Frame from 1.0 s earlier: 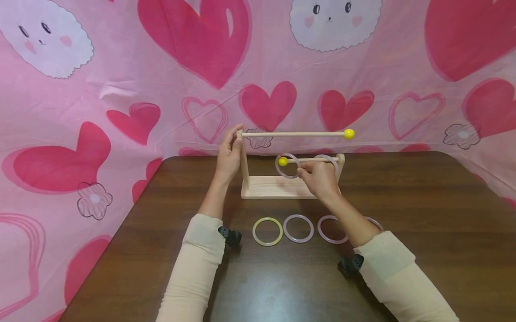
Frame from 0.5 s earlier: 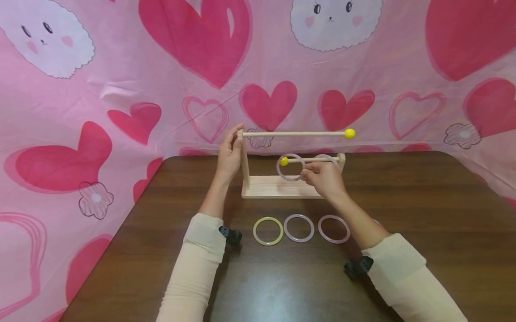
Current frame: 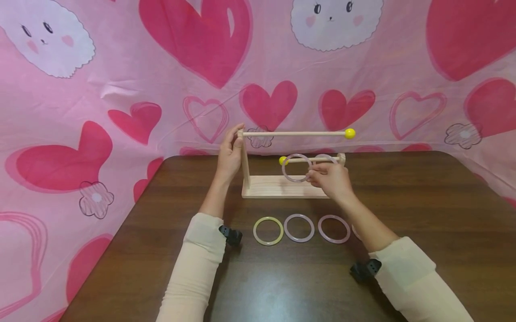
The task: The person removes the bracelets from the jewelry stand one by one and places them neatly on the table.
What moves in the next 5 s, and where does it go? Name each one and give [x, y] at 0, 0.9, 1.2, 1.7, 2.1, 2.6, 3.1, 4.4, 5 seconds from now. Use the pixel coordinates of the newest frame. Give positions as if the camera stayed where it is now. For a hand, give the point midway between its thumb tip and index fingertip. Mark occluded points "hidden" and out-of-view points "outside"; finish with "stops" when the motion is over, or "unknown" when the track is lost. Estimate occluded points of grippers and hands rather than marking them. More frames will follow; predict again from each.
translucent pale pink bangle: [297, 168] [308, 171] [312, 172] [320, 173] [328, 173] [336, 174] [344, 174] [358, 186] [362, 194]
right hand: [310, 171] [323, 174] [327, 174] [336, 175] [344, 177] [353, 178] [361, 178] [376, 188] [381, 195]

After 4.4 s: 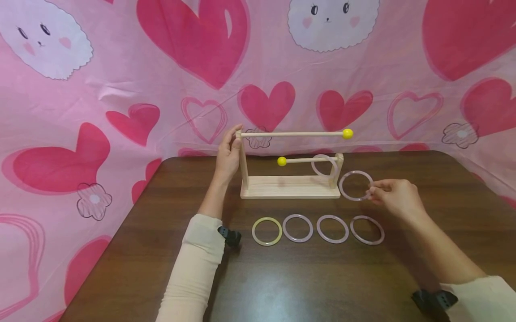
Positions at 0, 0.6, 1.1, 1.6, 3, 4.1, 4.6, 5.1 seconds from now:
translucent pale pink bangle: [356, 186] [360, 193] [367, 204] [379, 213] hidden [406, 232] stops
right hand: [374, 188] [379, 194] [385, 205] [399, 215] unknown

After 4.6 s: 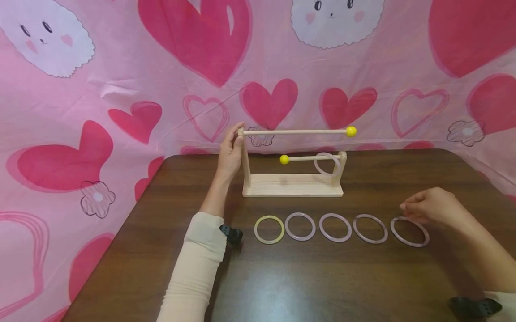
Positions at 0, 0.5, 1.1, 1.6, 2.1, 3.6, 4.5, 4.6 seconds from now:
translucent pale pink bangle: [327, 164] [327, 164] [327, 164] [327, 164] [327, 163] [316, 163] [307, 163] [307, 163]
right hand: [405, 209] [384, 182] [353, 174] [346, 167] [343, 165] [326, 163] [317, 162] [316, 162]

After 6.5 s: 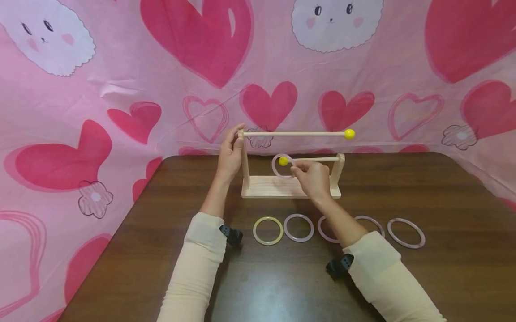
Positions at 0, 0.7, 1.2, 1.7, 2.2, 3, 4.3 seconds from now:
translucent pale pink bangle: [283, 165] [285, 169] [295, 171] [301, 172] [310, 173] [324, 175] [355, 181]
right hand: [293, 166] [296, 168] [306, 170] [313, 171] [323, 172] [339, 174] [371, 178]

